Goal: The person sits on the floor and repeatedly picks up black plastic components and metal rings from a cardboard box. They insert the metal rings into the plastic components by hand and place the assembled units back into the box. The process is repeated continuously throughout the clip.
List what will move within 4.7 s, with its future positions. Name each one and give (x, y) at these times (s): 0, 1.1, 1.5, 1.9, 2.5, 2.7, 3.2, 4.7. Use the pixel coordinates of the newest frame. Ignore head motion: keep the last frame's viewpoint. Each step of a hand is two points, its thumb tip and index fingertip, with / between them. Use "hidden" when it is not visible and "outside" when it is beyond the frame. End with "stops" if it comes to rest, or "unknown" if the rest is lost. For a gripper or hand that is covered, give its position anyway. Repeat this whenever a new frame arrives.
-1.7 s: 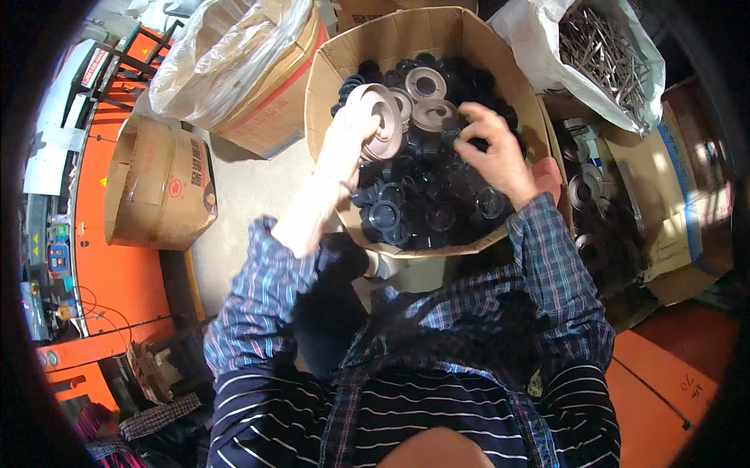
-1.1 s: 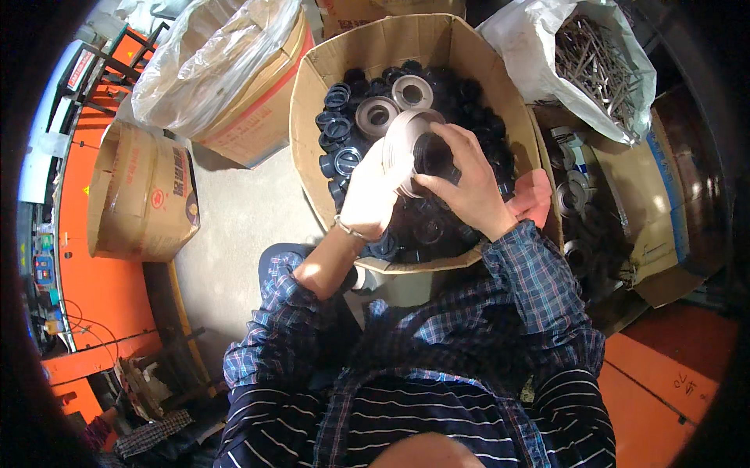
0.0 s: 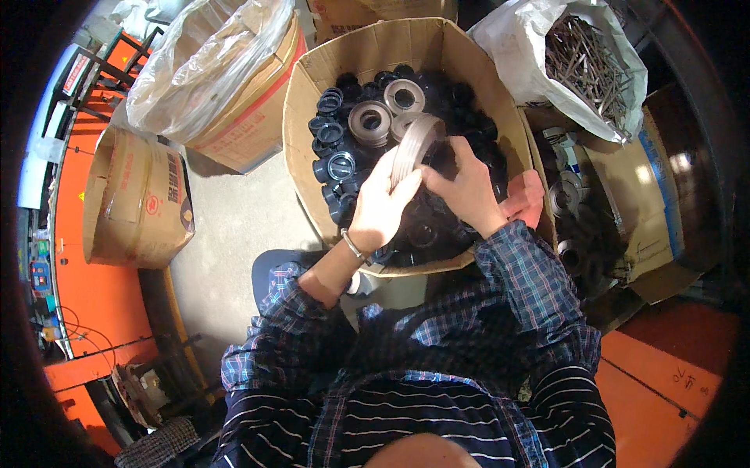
grey metal ring: (416, 152) (425, 150) outside hidden hidden hidden hidden hidden
grey metal ring: (405, 125) (405, 125) (405, 125) (412, 129) (379, 154) (380, 138) (409, 146) (418, 147)
black plastic cap: hidden hidden hidden (435, 194) (454, 140) (456, 139) (425, 147) (440, 154)
left hand: (414, 174)/(404, 150) (412, 192)/(408, 160) (304, 23)/(297, 23) (418, 161)/(418, 131) (371, 142)/(374, 131) (340, 132)/(351, 126) (403, 145)/(411, 124) (420, 167)/(412, 146)
right hand: (420, 173)/(445, 142) (452, 144)/(437, 187) (434, 216)/(442, 191) (432, 206)/(443, 178) (456, 128)/(451, 138) (462, 127)/(455, 129) (424, 175)/(432, 159) (429, 160)/(444, 143)

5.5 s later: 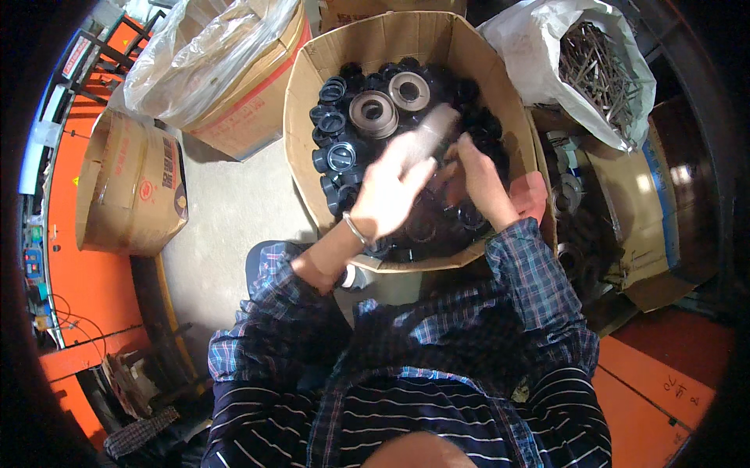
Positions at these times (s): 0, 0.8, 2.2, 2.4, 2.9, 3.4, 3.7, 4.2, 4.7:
grey metal ring: (416, 156) (416, 156) (386, 139) (410, 130) (446, 124) (451, 140) (422, 130) (425, 129) (386, 167)
black plastic cap: hidden (430, 168) (412, 153) (437, 140) (439, 139) (442, 139) (444, 138) (446, 139) (401, 167)
left hand: (427, 165)/(419, 135) outside (374, 125)/(387, 118) (400, 118)/(417, 112) (456, 164)/(440, 121) (451, 173)/(436, 131) (427, 149)/(423, 125) (430, 152)/(423, 126) (384, 140)/(391, 136)
right hand: (452, 148)/(449, 139) (432, 183)/(444, 171) (412, 179)/(410, 127) (433, 161)/(435, 114) (472, 132)/(464, 116) (477, 128)/(464, 114) (444, 141)/(449, 116) (437, 149)/(452, 115) (416, 200)/(432, 186)

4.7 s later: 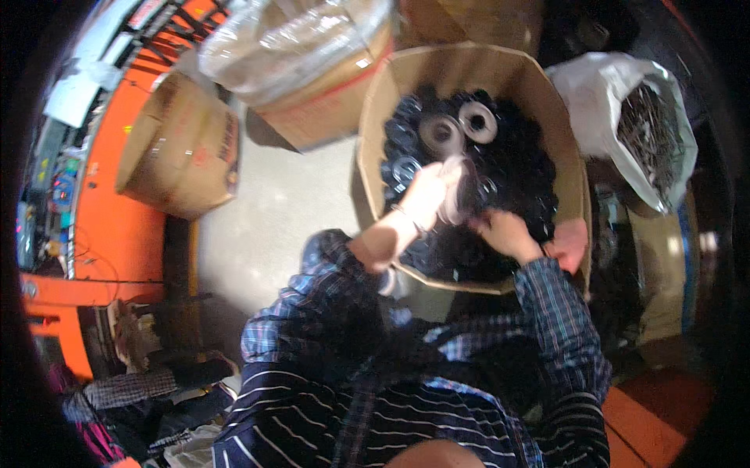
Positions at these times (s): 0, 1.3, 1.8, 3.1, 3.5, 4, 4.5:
grey metal ring: (441, 135) (450, 159) (491, 144) (524, 179) (530, 170) (498, 186) (500, 173)
black plastic cap: hidden hidden hidden (546, 174) (533, 178) (515, 184) (515, 180)
left hand: (458, 164)/(464, 162) (450, 179)/(452, 166) (461, 124)/(468, 134) (518, 177)/(515, 174) (522, 210)/(525, 186) (500, 193)/(504, 167) (501, 200)/(504, 170)
right hand: (471, 226)/(486, 216) (484, 217)/(483, 211) (535, 166)/(528, 159) (534, 178)/(544, 149) (548, 176)/(544, 165) (506, 183)/(518, 168) (526, 171)/(526, 166)

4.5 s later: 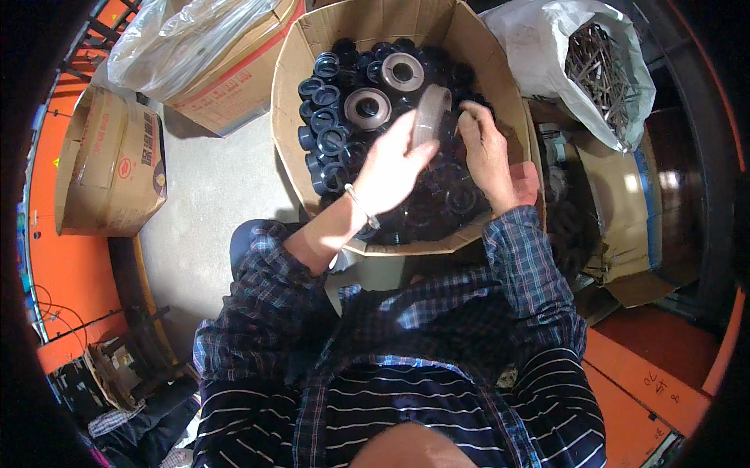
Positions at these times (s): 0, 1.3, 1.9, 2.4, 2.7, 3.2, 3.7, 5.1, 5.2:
grey metal ring: (429, 122) (320, 35) hidden hidden hidden hidden hidden hidden hidden
grey metal ring: (367, 109) (367, 109) (367, 107) (388, 116) (404, 110) (437, 103) (414, 95) (431, 86) (435, 89)
black plastic cap: (448, 128) (323, 21) hidden hidden hidden hidden hidden hidden hidden
left hand: (433, 151)/(434, 118) (315, 29)/(317, 19) (379, 130)/(373, 110) (406, 145)/(383, 137) (399, 105)/(398, 98) (406, 88)/(407, 98) (432, 96)/(428, 99) (444, 109)/(430, 93) (441, 109)/(428, 95)
right hand: (460, 116)/(460, 110) (404, 214)/(415, 194) (429, 226)/(428, 221) (426, 216)/(423, 212) (453, 136)/(451, 134) (471, 120)/(455, 110) (450, 113)/(455, 80) (474, 106)/(472, 89) (468, 108)/(474, 83)

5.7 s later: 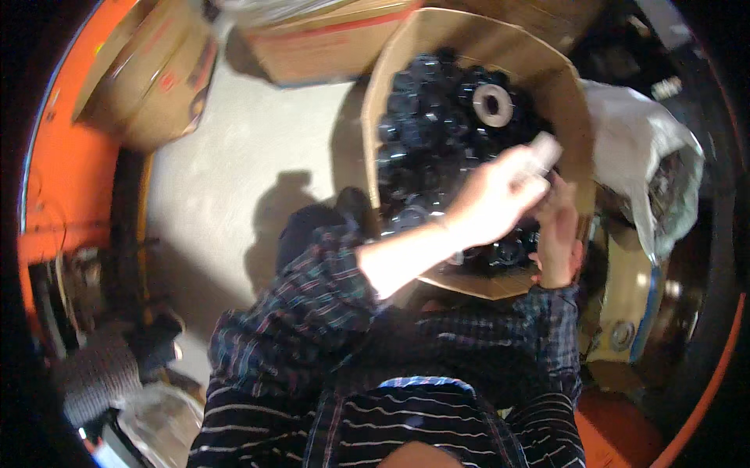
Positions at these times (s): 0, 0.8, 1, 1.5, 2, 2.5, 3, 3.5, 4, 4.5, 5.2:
grey metal ring: (539, 157) (528, 169) (550, 179) (536, 175) (541, 184) outside hidden hidden hidden hidden hidden
grey metal ring: (492, 105) (492, 105) (492, 105) (492, 105) (492, 105) (492, 105) (492, 105) (469, 116) (501, 135) (522, 172) (530, 161)
black plastic cap: hidden (538, 182) (555, 192) (543, 194) (511, 72) outside hidden hidden hidden hidden hidden
black plastic cap: hidden hidden hidden hidden hidden hidden hidden hidden (556, 178) (537, 191) (542, 193)
left hand: (543, 185)/(542, 160) (538, 174)/(540, 154) (542, 212)/(545, 174) (542, 193)/(539, 165) (546, 214)/(549, 171) outside (484, 132)/(494, 113) (462, 135)/(472, 125) (511, 148)/(509, 143) (532, 189)/(523, 179) (536, 182)/(528, 175)
right hand: (549, 198)/(553, 173) (533, 198)/(562, 172) (540, 193)/(547, 176) (521, 201)/(556, 174) (551, 189)/(542, 175) (485, 236)/(499, 225) (488, 245)/(487, 236) (507, 224)/(509, 221) (544, 190)/(549, 191) (528, 198)/(544, 166) (524, 203)/(549, 174)

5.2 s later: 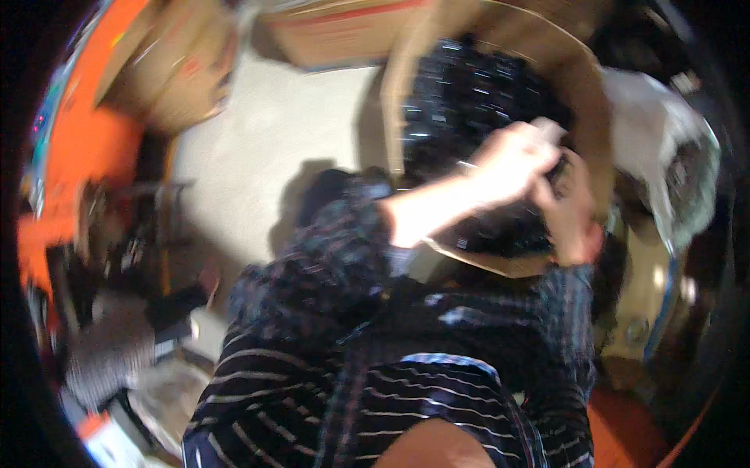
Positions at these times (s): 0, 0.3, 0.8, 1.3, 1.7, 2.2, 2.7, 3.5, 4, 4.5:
grey metal ring: (543, 136) (545, 152) (548, 152) (547, 157) (543, 166) outside hidden hidden hidden hidden
black plastic cap: (557, 170) (557, 172) (556, 169) (553, 168) (522, 42) outside hidden hidden hidden hidden
bunch of grey metal rings: hidden hidden hidden hidden hidden hidden hidden hidden (609, 319) (445, 105)
left hand: (548, 156)/(541, 150) (547, 176)/(546, 150) (549, 164)/(546, 144) (541, 171)/(541, 149) (541, 187)/(550, 159) outside (525, 161)/(525, 160) (519, 211)/(520, 207) (525, 176)/(526, 174) (504, 92)/(493, 79)
right hand: (539, 179)/(563, 152) (542, 168)/(554, 152) (541, 174)/(567, 156) (560, 165)/(554, 164) (561, 165)/(532, 163) (522, 185)/(532, 188) (616, 240)/(609, 231) (555, 305)/(572, 307) (614, 325)/(620, 318) (547, 299)/(560, 293)

